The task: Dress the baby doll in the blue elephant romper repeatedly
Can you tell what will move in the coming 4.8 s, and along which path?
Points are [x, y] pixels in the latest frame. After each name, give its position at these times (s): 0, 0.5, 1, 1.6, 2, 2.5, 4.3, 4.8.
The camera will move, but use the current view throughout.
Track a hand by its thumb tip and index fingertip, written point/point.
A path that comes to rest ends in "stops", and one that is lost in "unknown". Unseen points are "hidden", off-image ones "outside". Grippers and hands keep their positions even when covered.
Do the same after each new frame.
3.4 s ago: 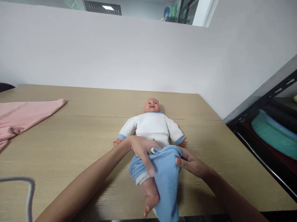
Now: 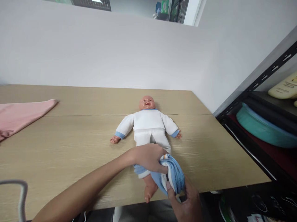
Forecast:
blue elephant romper: [168, 173] [168, 173] [168, 167] [166, 162] [164, 162] [162, 162] [152, 140] [153, 142]
left hand: [168, 173]/[160, 166] [165, 176]/[164, 159] unknown

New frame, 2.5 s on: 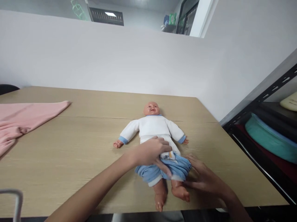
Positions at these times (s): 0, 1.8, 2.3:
blue elephant romper: [165, 169] [156, 146] [156, 148]
left hand: [176, 174]/[168, 160] [142, 133]/[142, 131] [145, 133]/[144, 132]
right hand: [183, 182]/[179, 162] [169, 131]/[166, 131] [167, 135]/[167, 135]

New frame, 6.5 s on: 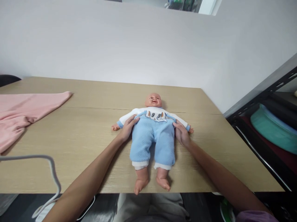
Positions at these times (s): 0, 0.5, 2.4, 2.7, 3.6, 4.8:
left hand: [141, 118]/[141, 120] [140, 119]/[139, 123] [136, 116]/[135, 117] [136, 117]/[136, 118] [127, 115]/[128, 117] unknown
right hand: [172, 122]/[170, 120] [167, 124]/[167, 127] [135, 111]/[133, 109] [131, 115]/[127, 113] [139, 111]/[135, 112] [148, 107]/[153, 109]

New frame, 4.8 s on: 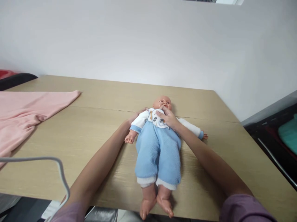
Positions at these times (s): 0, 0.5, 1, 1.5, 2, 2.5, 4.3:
right hand: [155, 111]/[161, 114] [162, 110]/[168, 112] [168, 119]/[170, 119] [188, 136]/[190, 125] [195, 127]/[200, 118] [178, 131]/[176, 122] [176, 118]/[175, 118]

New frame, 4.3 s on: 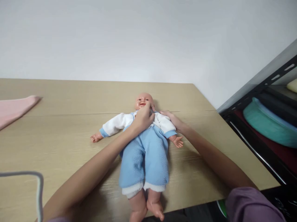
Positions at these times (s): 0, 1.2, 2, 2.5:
left hand: [151, 114]/[154, 111] [160, 122]/[159, 121] [164, 125]/[165, 115] [163, 119]/[162, 110]
right hand: [160, 114]/[159, 113] [163, 128]/[164, 129] [178, 126]/[178, 118] [171, 128]/[172, 112]

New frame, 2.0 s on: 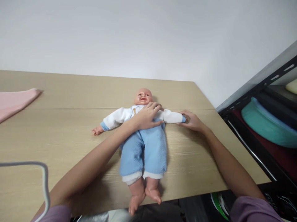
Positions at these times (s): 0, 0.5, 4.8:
left hand: [163, 121]/[165, 111] [162, 115]/[161, 107] unknown
right hand: [177, 123]/[178, 115] [170, 124]/[172, 109] [162, 130]/[161, 131]

